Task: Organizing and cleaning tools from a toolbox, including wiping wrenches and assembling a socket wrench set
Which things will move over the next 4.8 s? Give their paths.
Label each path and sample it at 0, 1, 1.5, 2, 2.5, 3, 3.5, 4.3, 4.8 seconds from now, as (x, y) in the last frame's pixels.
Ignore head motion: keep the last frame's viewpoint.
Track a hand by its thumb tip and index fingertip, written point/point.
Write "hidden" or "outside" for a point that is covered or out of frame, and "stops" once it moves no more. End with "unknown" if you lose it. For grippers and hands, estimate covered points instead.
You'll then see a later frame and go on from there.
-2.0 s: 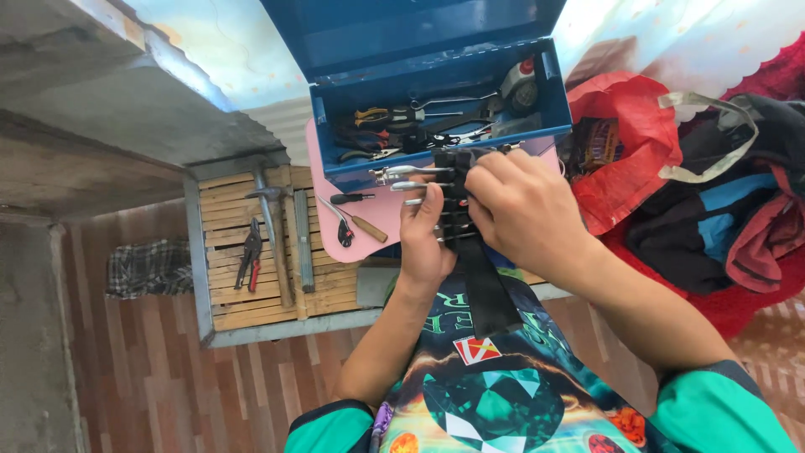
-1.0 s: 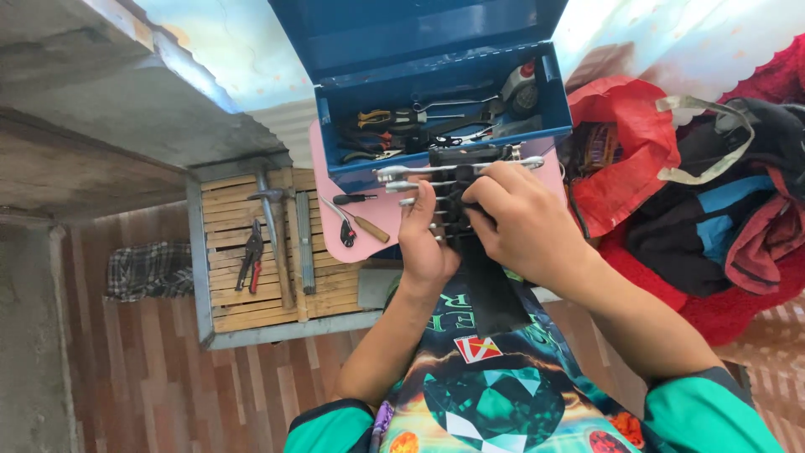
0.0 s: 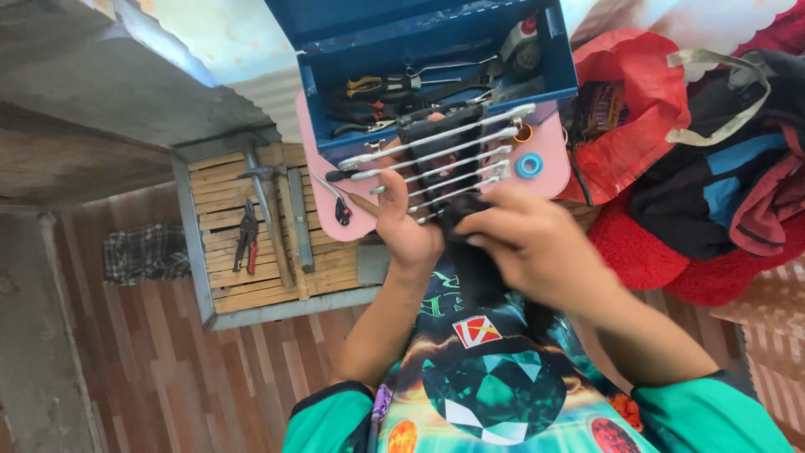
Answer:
wrench set in black holder: (443, 161) (408, 143) (409, 149) (446, 168) (460, 166) (486, 179) (493, 176) (501, 174) (516, 159)
black cloth: (470, 220) (510, 192) (524, 203) (548, 192) (576, 219) (517, 268) (517, 271) (512, 272) (529, 264)
left hand: (382, 170)/(413, 128) (329, 166)/(362, 112) (325, 172)/(368, 115) (412, 193)/(411, 117) (372, 175)/(425, 118) (443, 165)/(441, 130) (460, 188)/(392, 118) (510, 215)/(496, 162) (496, 211)/(498, 166)
right hand: (484, 246)/(470, 231) (498, 196)/(494, 176) (518, 200)/(514, 184) (585, 150)/(592, 147) (612, 164)/(596, 155) (496, 211)/(491, 177) (497, 219)/(499, 181) (498, 216)/(503, 186) (522, 196)/(522, 163)

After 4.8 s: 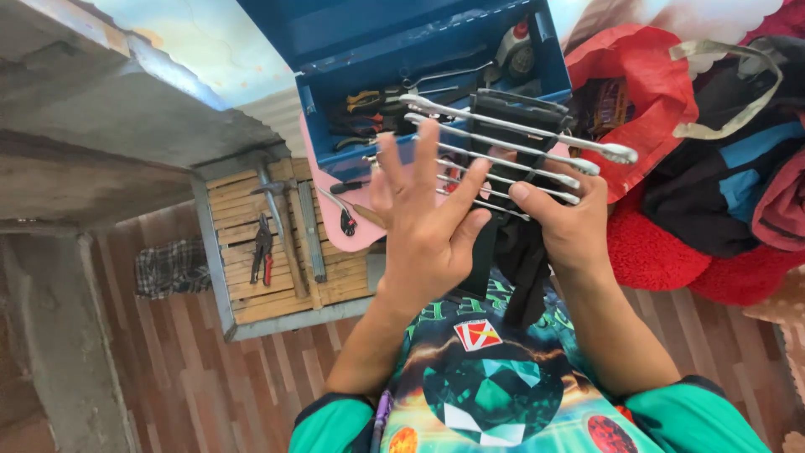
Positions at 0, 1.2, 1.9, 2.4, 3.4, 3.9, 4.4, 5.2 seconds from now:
wrench set in black holder: (506, 157) (500, 152) (504, 154) (502, 162) (481, 216) (466, 187) (415, 166) (470, 78)
black cloth: (523, 262) (513, 260) (519, 266) (509, 264) (542, 257) (610, 195) (504, 213) (529, 119)
left hand: (485, 210)/(484, 165) (450, 202)/(452, 170) (432, 210)/(415, 169) (490, 219)/(443, 168) (469, 227)/(436, 171) (461, 209)/(430, 177) (400, 189)/(370, 171) (460, 76)/(453, 53)
right hand: (513, 194)/(513, 160) (513, 186)/(511, 154) (521, 181)/(511, 148) (520, 205)/(516, 173) (532, 233)/(528, 191) (665, 138)/(667, 144) (495, 171)/(497, 168) (541, 76)/(541, 77)

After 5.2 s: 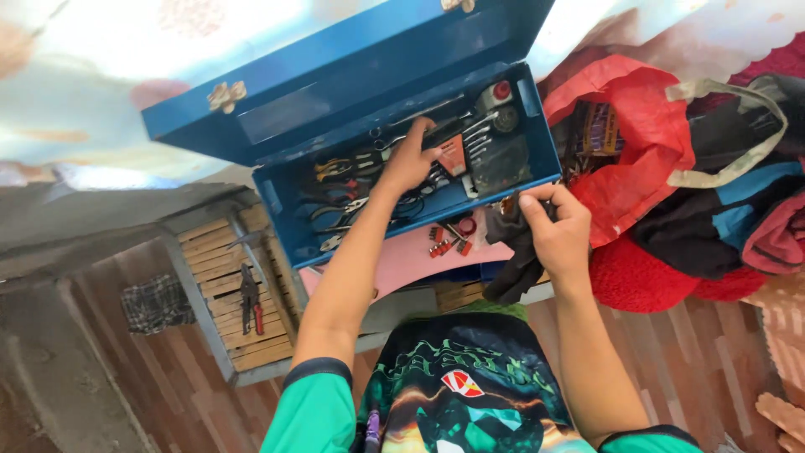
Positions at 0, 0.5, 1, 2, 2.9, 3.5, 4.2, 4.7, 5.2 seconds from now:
wrench set in black holder: (449, 154) (437, 154) (436, 146) (432, 133) (434, 153) stops
black cloth: (513, 245) (501, 221) (471, 157) (485, 180) (416, 212) (387, 320) (401, 277) (377, 273) (379, 287)
left hand: (438, 150)/(429, 123) (427, 142)/(421, 128) (432, 163)/(422, 120) (442, 169)/(442, 150) (408, 227)/(397, 202) (367, 315)/(358, 303) (398, 304)/(386, 285) (369, 291)/(363, 282) (384, 295)/(382, 286)
right hand: (525, 198)/(526, 197) (505, 179)/(505, 179) (489, 144)/(500, 124) (507, 172)/(513, 156) (449, 208)/(451, 210) (396, 332)/(381, 298) (418, 303)/(419, 280) (391, 285)/(387, 267) (398, 297)/(390, 283)

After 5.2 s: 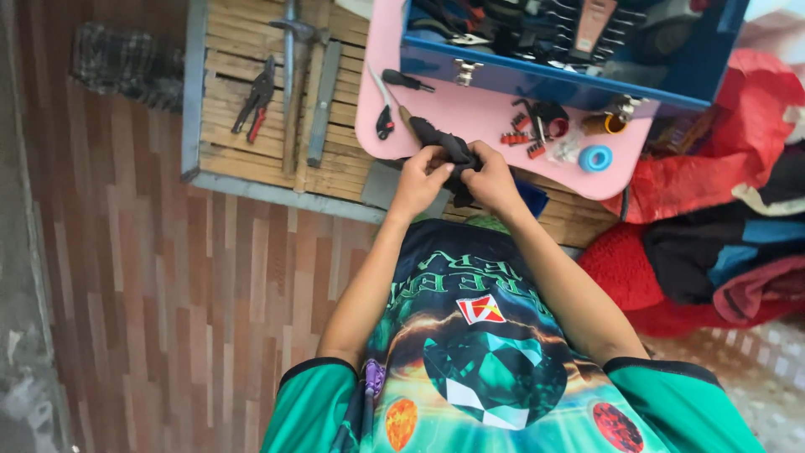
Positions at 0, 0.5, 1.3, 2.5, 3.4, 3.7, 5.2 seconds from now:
black cloth: (449, 154) (537, 180) (610, 203) (422, 184) (429, 191) (563, 83) (775, 300)
gray plastic socket set case: (387, 189) (387, 189) (387, 189) (416, 197) (397, 205) (443, 175) (602, 163)
left hand: (450, 164)/(451, 155) (500, 183)/(504, 173) (496, 166)/(499, 159) (422, 213)/(417, 212) (394, 238)/(369, 195) (432, 248)/(411, 176) (673, 229)/(664, 171)
right hand: (465, 172)/(462, 155) (552, 187)/(557, 171) (607, 211)/(619, 207) (431, 197)/(440, 174) (448, 208)/(436, 171) (597, 154)/(601, 69) (741, 336)/(766, 301)

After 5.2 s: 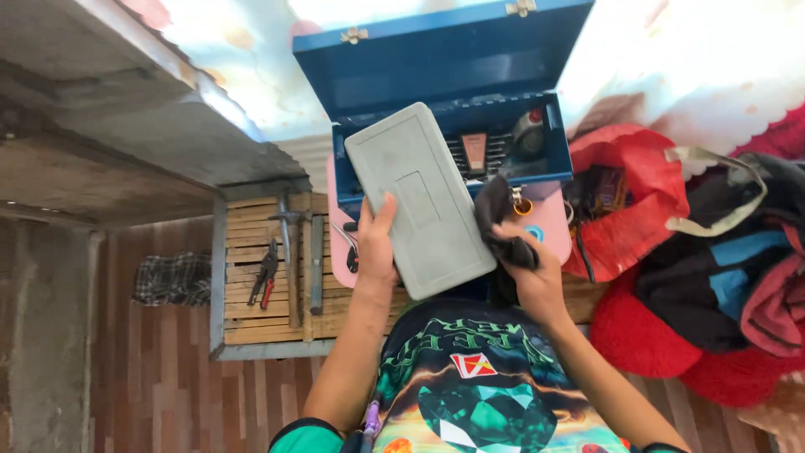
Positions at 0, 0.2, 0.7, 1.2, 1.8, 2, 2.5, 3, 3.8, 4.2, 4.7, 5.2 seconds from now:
black cloth: (501, 226) (494, 170) (531, 203) (549, 152) (585, 148) (577, 146) (552, 143) (539, 145) (528, 143) (519, 142) (516, 145) (524, 144)
gray plastic socket set case: (419, 201) (443, 216) (432, 179) (459, 216) (474, 179) (469, 168) (457, 178) (446, 177) (434, 179) (424, 175) (422, 177) (452, 209)
left hand: (389, 199)/(392, 180) (413, 217)/(410, 193) (398, 196)/(388, 170) (441, 273)/(438, 225) (459, 252)/(454, 240) (456, 213)/(459, 210) (449, 215)/(449, 208) (443, 213)/(438, 199) (433, 213)/(428, 196) (427, 209)/(417, 191) (412, 237)/(406, 210) (456, 264)/(437, 228)
right hand: (504, 257)/(497, 229) (494, 202)/(494, 185) (526, 214)/(511, 177) (559, 181)/(529, 170) (588, 185)/(559, 159) (569, 181)/(546, 154) (552, 187)/(530, 163) (542, 184)/(520, 164) (535, 186)/(517, 165) (526, 186)/(508, 165) (522, 184)/(503, 161) (557, 188)/(527, 171)

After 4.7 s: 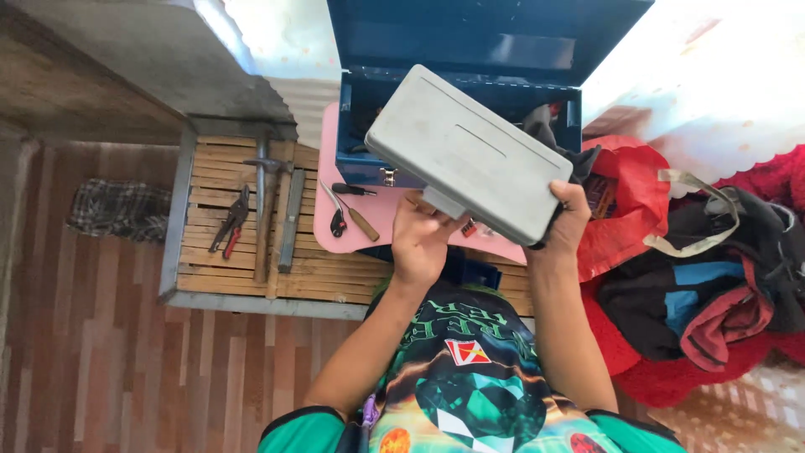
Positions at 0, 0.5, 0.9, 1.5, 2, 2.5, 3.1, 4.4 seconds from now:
black cloth: (560, 141) (570, 142) (593, 148) (667, 137) (677, 179) (592, 244) (524, 216) (509, 208)
gray plastic socket set case: (469, 155) (477, 194) (489, 186) (501, 182) (514, 196) (490, 203) (481, 209) (473, 211)
left hand: (435, 216)/(432, 186) (459, 250)/(447, 211) (457, 234)/(456, 188) (460, 248)/(461, 195) (450, 264)/(469, 196) (400, 210)/(456, 171) (373, 194)/(437, 165) (377, 183)/(433, 162)
right hand: (559, 183)/(538, 155) (594, 195)/(563, 170) (610, 194)/(576, 170) (629, 238)/(646, 160) (663, 161)/(652, 139) (618, 298)/(605, 252) (545, 262)/(523, 214) (530, 239)/(510, 199)

